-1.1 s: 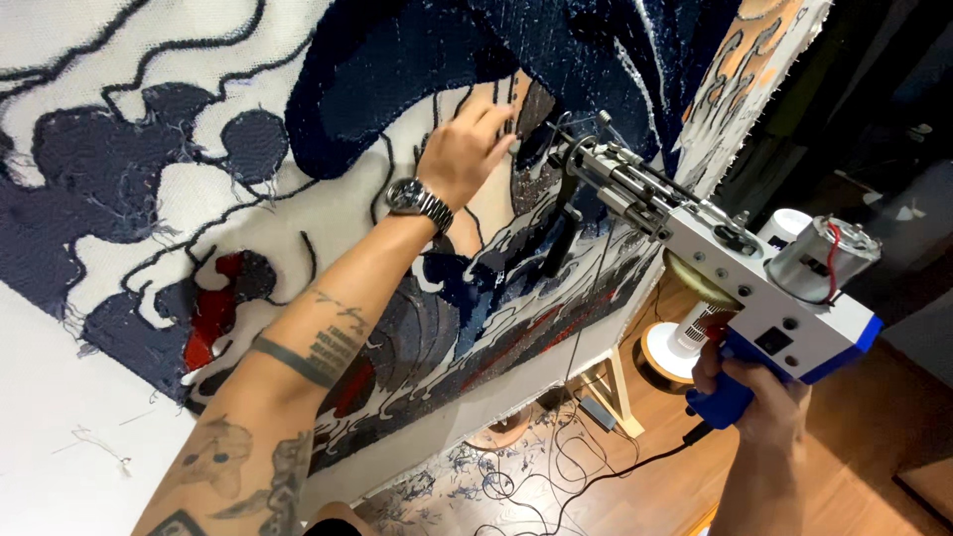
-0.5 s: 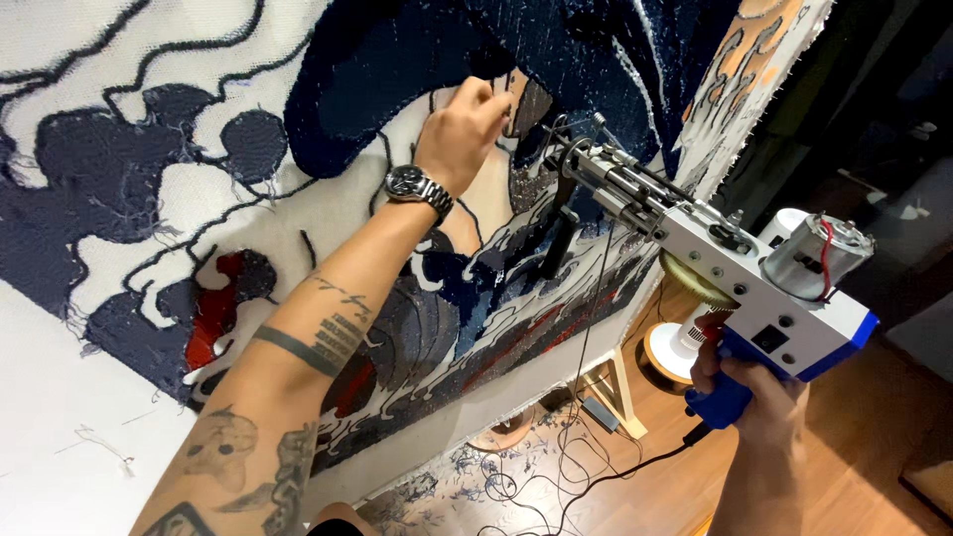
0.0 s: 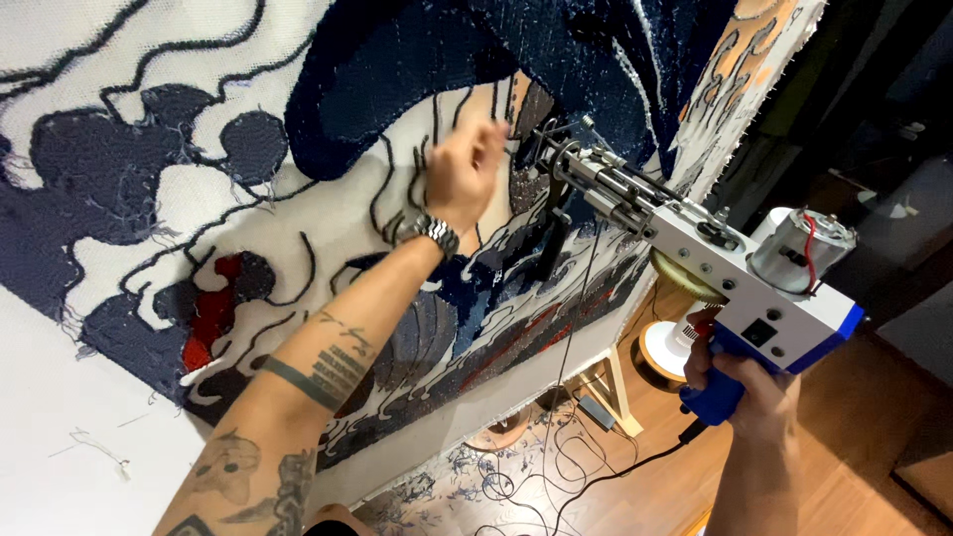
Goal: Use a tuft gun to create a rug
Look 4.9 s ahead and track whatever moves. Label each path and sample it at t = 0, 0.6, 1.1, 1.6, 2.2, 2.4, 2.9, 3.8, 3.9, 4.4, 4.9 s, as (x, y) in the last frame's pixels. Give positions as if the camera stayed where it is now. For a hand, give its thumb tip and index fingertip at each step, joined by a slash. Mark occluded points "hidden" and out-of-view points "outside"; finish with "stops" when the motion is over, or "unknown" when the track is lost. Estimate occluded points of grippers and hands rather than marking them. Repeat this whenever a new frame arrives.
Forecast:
white and blue tufting gun: (707, 265) (694, 255) (696, 254) (695, 249) (682, 241) (667, 229) (618, 226) (644, 220) (642, 217) (652, 200) (668, 180)
left hand: (495, 128)/(502, 143) (588, 239)/(586, 233) (591, 250)/(578, 252) (587, 254)/(582, 251) (585, 241)/(581, 234) (580, 219)/(570, 210) (552, 203)/(539, 196) (570, 198)/(554, 189) (572, 194)/(556, 185) (549, 162)/(549, 164) (575, 167)/(564, 156)
right hand: (721, 355)/(716, 320) (701, 342)/(700, 301) (704, 345)/(701, 302) (703, 336)/(704, 297) (692, 324)/(694, 284) (665, 314)/(666, 288) (619, 279)/(624, 294) (632, 291)/(633, 278) (634, 290)/(634, 278) (642, 276)/(637, 260) (656, 269)/(649, 239)

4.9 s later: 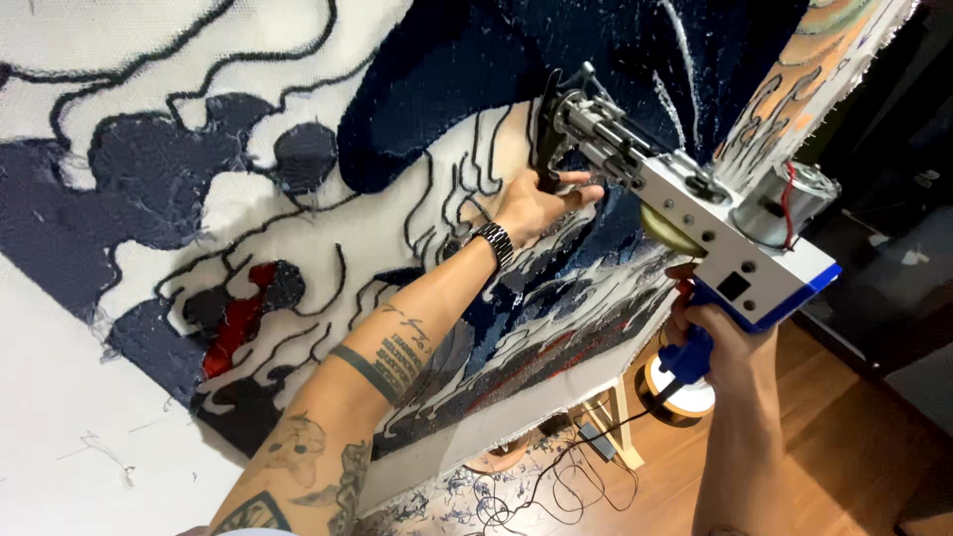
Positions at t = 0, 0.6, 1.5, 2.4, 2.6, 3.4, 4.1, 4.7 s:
white and blue tufting gun: (698, 219) (748, 265) (735, 287) (696, 250) (683, 236) (701, 214) (752, 256) (759, 286)
left hand: (602, 198)/(590, 186) (631, 230)/(635, 215) (623, 263)/(624, 257) (610, 225)/(597, 222) (600, 218)/(586, 210) (604, 207)/(595, 189) (633, 232)/(642, 215) (636, 263)/(640, 257)
right hand: (684, 308)/(678, 277) (739, 362)/(738, 340) (736, 377)/(721, 342) (691, 338)/(695, 300) (677, 331)/(679, 296) (692, 318)/(681, 286) (746, 363)/(742, 327) (759, 385)/(764, 355)

